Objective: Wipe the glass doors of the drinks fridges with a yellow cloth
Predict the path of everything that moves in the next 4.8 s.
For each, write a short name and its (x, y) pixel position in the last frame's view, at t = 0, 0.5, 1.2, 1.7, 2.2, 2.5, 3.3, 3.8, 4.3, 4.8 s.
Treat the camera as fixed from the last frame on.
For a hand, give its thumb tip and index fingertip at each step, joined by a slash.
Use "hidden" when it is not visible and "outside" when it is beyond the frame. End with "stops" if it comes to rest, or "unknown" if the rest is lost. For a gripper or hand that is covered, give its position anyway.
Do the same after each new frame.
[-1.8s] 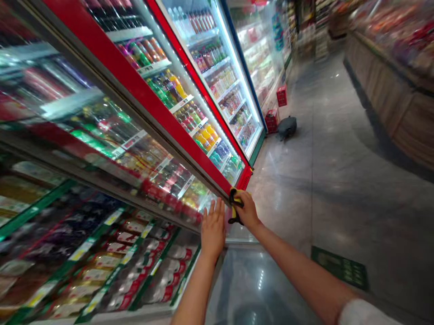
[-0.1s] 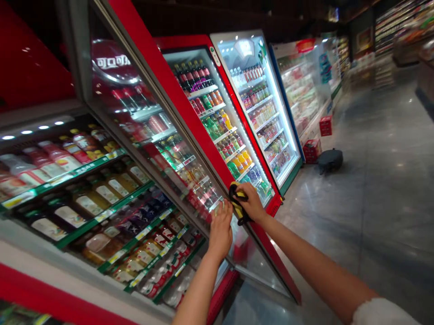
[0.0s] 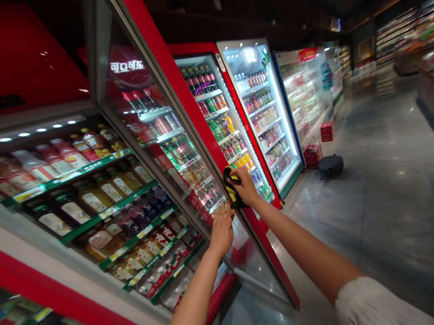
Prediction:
yellow cloth with black edge: (232, 187) (240, 188) (265, 236) (242, 227) (184, 274) (114, 309) outside (3, 280) (31, 257) (42, 250)
red-framed glass fridge door: (197, 176) (200, 170) (204, 175) (190, 184) (137, 230) (85, 289) (75, 295) (88, 250) (97, 240) (85, 239)
left hand: (225, 225)/(236, 207) (227, 224)/(238, 201) (234, 220)/(237, 200) (219, 219)/(211, 201) (149, 278)/(117, 273) outside outside outside (28, 308)/(6, 295) (51, 285)/(31, 278)
right hand: (229, 178)/(230, 177) (242, 193)/(236, 182) (263, 235)/(258, 227) (243, 233)/(235, 227) (187, 277)/(177, 273) (118, 312)/(102, 298) (15, 300)/outside (19, 288)/outside (33, 269)/outside (43, 262)/(7, 275)

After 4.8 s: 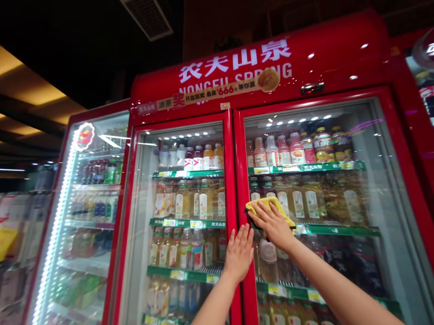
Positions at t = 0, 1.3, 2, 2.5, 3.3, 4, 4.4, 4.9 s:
yellow cloth with black edge: (269, 209) (244, 122) (251, 160) (267, 192) (286, 290) (274, 300) (273, 297) (330, 307)
left hand: (252, 248)/(253, 229) (247, 242)/(248, 225) (253, 242)/(248, 222) (242, 240)/(247, 223) (256, 230)/(261, 212) stops
right hand: (263, 221)/(247, 213) (239, 127)/(231, 119) (249, 171)/(234, 164) (262, 206)/(249, 194) (279, 310)/(267, 306) outside/(253, 316) (265, 319)/(253, 312) outside/(303, 304)

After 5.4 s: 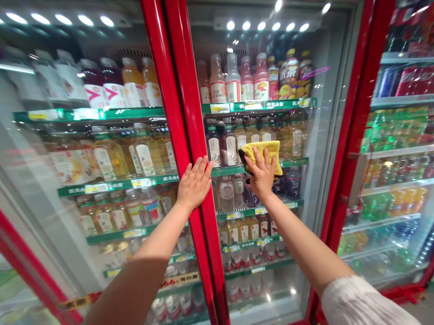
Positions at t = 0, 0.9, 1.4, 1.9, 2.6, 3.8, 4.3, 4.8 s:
yellow cloth with black edge: (262, 156) (238, 150) (183, 104) (147, 93) (121, 19) (116, 36) (116, 38) (74, 28)
left hand: (208, 181)/(212, 162) (207, 185)/(203, 164) (157, 160)/(154, 140) (117, 127)/(109, 100) (116, 123)/(96, 93) (119, 129)/(104, 103) (90, 128)/(80, 100) (38, 120)/(23, 89)
right hand: (251, 171)/(242, 158) (232, 169)/(218, 169) (197, 128)/(164, 110) (145, 115)/(119, 102) (106, 29)/outside (80, 34)/(92, 25) (90, 40)/(93, 20) (49, 32)/outside

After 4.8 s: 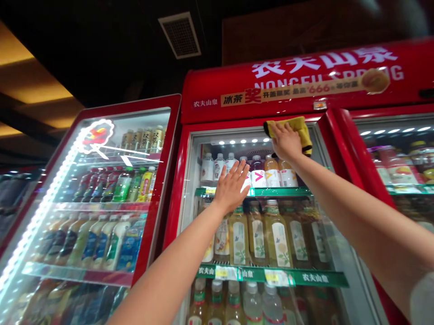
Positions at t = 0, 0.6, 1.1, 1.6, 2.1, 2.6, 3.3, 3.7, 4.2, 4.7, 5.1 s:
yellow cloth with black edge: (290, 135) (258, 151) (250, 142) (236, 138) (212, 135) (210, 136) (193, 153) (195, 163) (209, 160) (225, 152) (243, 157)
left hand: (248, 185)/(249, 166) (217, 168)/(216, 152) (207, 174)/(208, 159) (206, 177)/(207, 161) (200, 180)/(204, 165) (196, 184)/(192, 165) (188, 206)/(186, 186) (180, 209)/(174, 188) (190, 184)/(185, 164) (200, 175)/(196, 158) (215, 175)/(214, 157)
right hand: (273, 138)/(270, 124) (246, 161)/(238, 158) (238, 151)/(232, 145) (219, 143)/(216, 133) (198, 141)/(195, 136) (194, 142)/(191, 136) (173, 167)/(173, 167) (179, 179)/(174, 175) (194, 168)/(188, 162) (210, 158)/(206, 150) (229, 163)/(222, 153)

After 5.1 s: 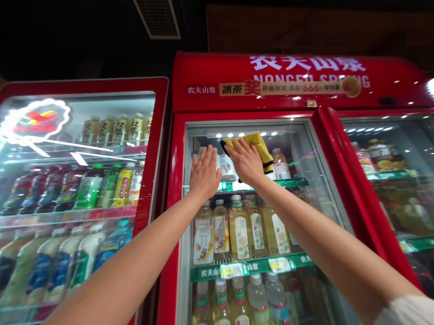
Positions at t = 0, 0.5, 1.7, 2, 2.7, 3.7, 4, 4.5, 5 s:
yellow cloth with black edge: (248, 150) (272, 144) (310, 142) (310, 124) (322, 151) (308, 174) (295, 158) (279, 163) (264, 173)
left hand: (219, 169)/(217, 149) (238, 164)/(238, 143) (282, 161)/(284, 142) (284, 160)/(287, 140) (290, 179)/(291, 158) (266, 185)/(269, 164) (247, 187)/(249, 164) (236, 192)/(239, 170) (226, 195)/(229, 175)
right hand: (234, 156)/(225, 145) (258, 147)/(249, 138) (297, 146)/(288, 134) (298, 128)/(292, 117) (309, 158)/(303, 144) (293, 183)/(280, 175) (277, 162)/(271, 150) (261, 168)/(252, 158) (250, 185)/(238, 176)

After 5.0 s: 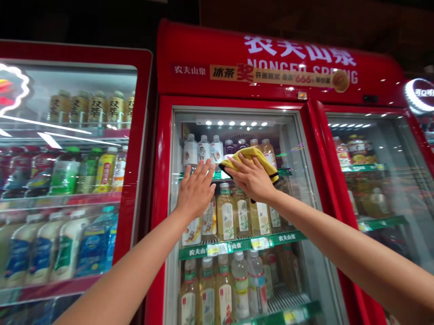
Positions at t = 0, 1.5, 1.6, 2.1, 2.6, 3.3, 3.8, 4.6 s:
yellow cloth with black edge: (250, 164) (201, 183) (203, 173) (185, 165) (177, 160) (201, 178) (215, 188) (240, 173)
left hand: (213, 184)/(216, 165) (166, 221)/(166, 195) (166, 223)/(166, 198) (164, 232)/(169, 208) (166, 245)/(169, 220) (165, 252)/(167, 225) (177, 229)/(176, 202) (208, 199)/(209, 174)
right hand: (236, 176)/(225, 166) (183, 195)/(173, 186) (184, 183)/(175, 174) (168, 177)/(157, 170) (158, 178)/(152, 174) (184, 192)/(174, 180) (198, 192)/(191, 174) (227, 179)/(217, 164)

